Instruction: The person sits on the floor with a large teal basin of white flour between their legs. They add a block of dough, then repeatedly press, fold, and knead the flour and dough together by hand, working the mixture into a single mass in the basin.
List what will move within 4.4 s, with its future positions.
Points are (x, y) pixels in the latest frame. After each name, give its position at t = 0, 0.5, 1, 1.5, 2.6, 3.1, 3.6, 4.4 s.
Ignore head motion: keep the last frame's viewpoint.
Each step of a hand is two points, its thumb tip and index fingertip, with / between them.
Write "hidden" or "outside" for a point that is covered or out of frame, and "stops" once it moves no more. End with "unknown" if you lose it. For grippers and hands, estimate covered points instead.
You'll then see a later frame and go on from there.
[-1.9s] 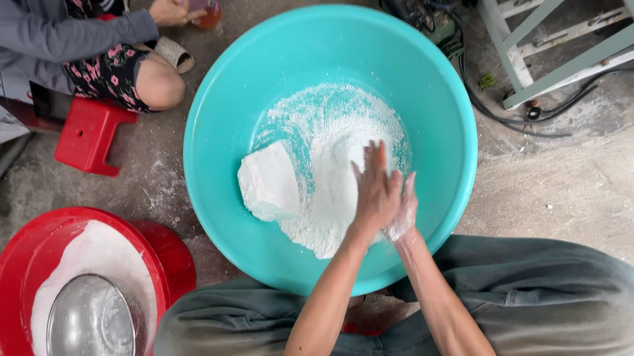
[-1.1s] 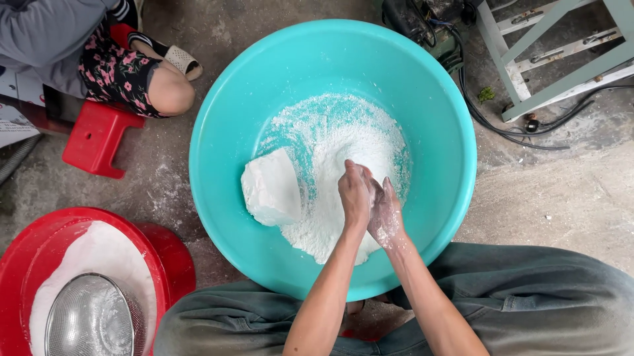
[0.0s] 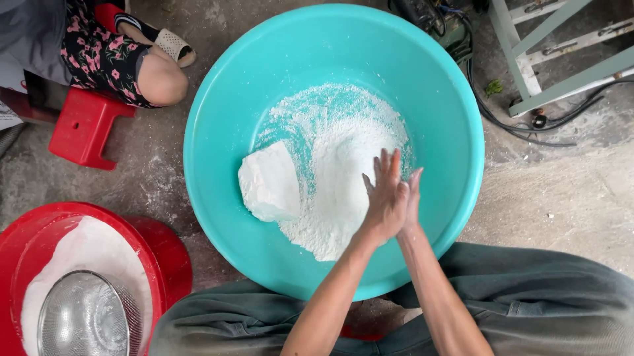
white flour: (349, 178) (348, 197) (348, 173) (350, 177) (345, 167) (346, 169) (346, 173) (341, 169)
left hand: (403, 182)/(390, 150) (313, 154)/(314, 141) (317, 215)/(308, 205) (326, 177)/(334, 187) (369, 178)/(364, 162) (358, 180)/(372, 183) (404, 186)/(398, 157) (366, 166)/(378, 172)
right hand: (415, 174)/(388, 156) (386, 174)/(393, 160) (374, 216)/(383, 197) (374, 176)/(371, 179) (390, 175)/(363, 169) (395, 164)/(372, 155) (409, 173)/(377, 159) (405, 167)/(373, 159)

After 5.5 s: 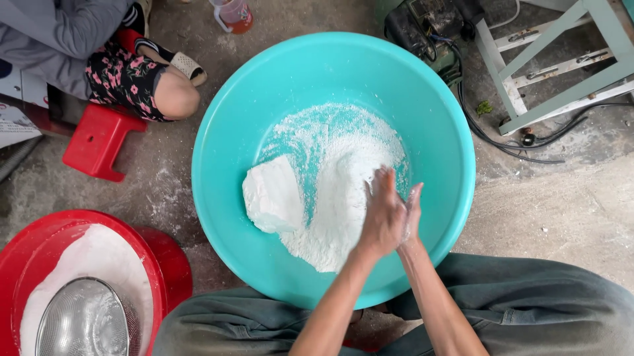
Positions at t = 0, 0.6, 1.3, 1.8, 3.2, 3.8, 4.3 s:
left hand: (398, 198)/(383, 163) (416, 213)/(415, 170) (398, 195)/(396, 160) (397, 195)/(387, 160) (331, 192)/(342, 198) (386, 203)/(383, 175) (392, 203)/(393, 185)
right hand: (421, 184)/(380, 169) (417, 182)/(383, 167) (418, 172)/(385, 152) (411, 178)/(379, 163) (386, 178)/(382, 197) (408, 186)/(378, 178) (417, 184)/(381, 172)

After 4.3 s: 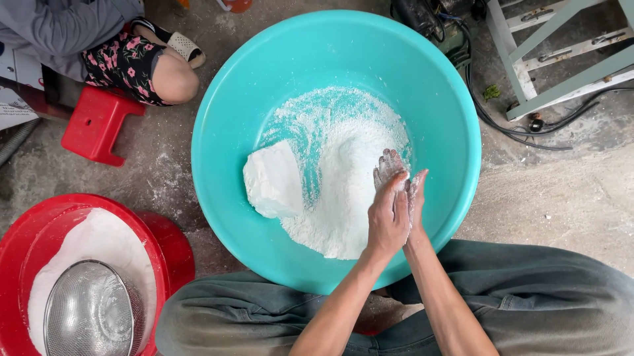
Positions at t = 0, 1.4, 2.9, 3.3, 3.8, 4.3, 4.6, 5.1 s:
white flour: (353, 181) (349, 182) (362, 192) (361, 185) (363, 185) (356, 174) (353, 177) (351, 182)
left hand: (399, 190)/(400, 171) (412, 191)/(405, 150) (329, 177)/(326, 167) (326, 229)/(320, 221) (348, 201)/(351, 202) (355, 185)/(367, 172) (373, 184)/(363, 163) (390, 190)/(378, 162)
right hand: (424, 171)/(388, 160) (420, 175)/(393, 157) (404, 165)/(404, 155) (385, 230)/(393, 211) (371, 224)/(379, 227) (387, 184)/(373, 172) (398, 181)/(369, 173) (413, 182)/(382, 172)

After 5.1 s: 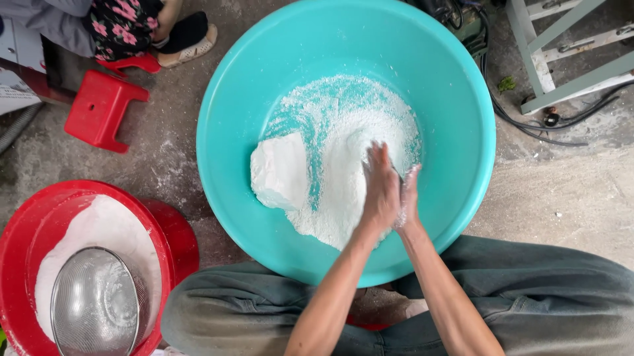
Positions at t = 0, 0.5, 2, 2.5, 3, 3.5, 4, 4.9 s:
white flour: (355, 166) (358, 169) (355, 163) (360, 179) (357, 181) (364, 180) (366, 175) (360, 172)
left hand: (395, 174)/(382, 145) (410, 188)/(406, 160) (377, 155)/(368, 126) (318, 117)/(312, 104) (326, 156)/(321, 136) (333, 237)/(324, 223) (346, 182)/(354, 182) (391, 174)/(390, 154)
right hand: (418, 166)/(386, 156) (441, 158)/(403, 141) (408, 153)/(380, 141) (406, 127)/(417, 109) (393, 163)/(397, 150) (395, 232)/(398, 216) (387, 175)/(380, 182) (418, 180)/(385, 169)

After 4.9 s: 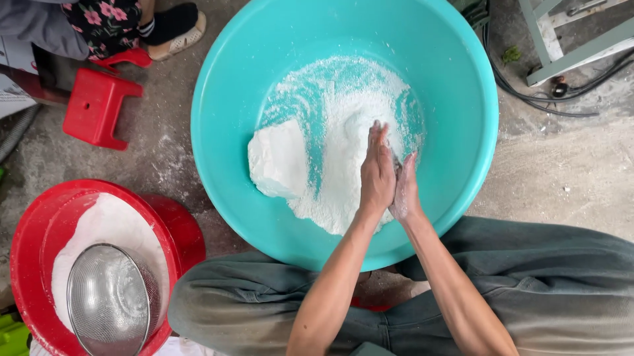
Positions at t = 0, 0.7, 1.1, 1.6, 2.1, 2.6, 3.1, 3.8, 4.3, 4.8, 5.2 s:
left hand: (385, 152)/(384, 132) (390, 161)/(386, 139) (407, 178)/(405, 142) (357, 143)/(371, 151) (377, 146)/(367, 115) (377, 153)/(378, 150) (376, 151)/(368, 126) (399, 163)/(383, 125) (414, 186)/(415, 140) (413, 180)/(413, 131) (413, 171)/(412, 125)
right hand: (413, 158)/(380, 149) (408, 142)/(378, 129) (419, 145)/(381, 136) (395, 154)/(367, 149) (405, 153)/(370, 148) (408, 150)/(365, 142) (402, 150)/(373, 140) (417, 150)/(379, 140) (416, 155)/(394, 134) (418, 170)/(399, 135) (415, 169)/(400, 135)

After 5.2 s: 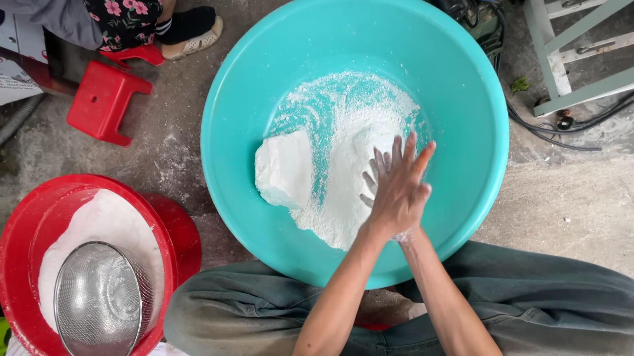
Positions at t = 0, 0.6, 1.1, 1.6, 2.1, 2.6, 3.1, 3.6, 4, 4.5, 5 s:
white flour: (357, 168) (367, 183) (363, 185) (364, 178) (362, 189) (369, 188) (358, 188) stops
left hand: (425, 188)/(426, 143) (332, 125)/(326, 108) (330, 198)/(328, 177) (342, 231)/(327, 210) (342, 197)/(342, 198) (346, 182)/(366, 168) (394, 183)/(392, 156) (398, 189)/(396, 183) (398, 199)/(400, 180) (402, 198)/(413, 176) (429, 221)/(428, 173)
right hand: (426, 186)/(412, 152) (417, 146)/(425, 139) (392, 196)/(397, 186) (387, 240)/(386, 211) (387, 187)/(381, 193) (415, 177)/(384, 173) (417, 180)/(382, 167) (417, 176)/(379, 164) (420, 173)/(384, 161) (416, 175)/(384, 161) (416, 188)/(398, 163)

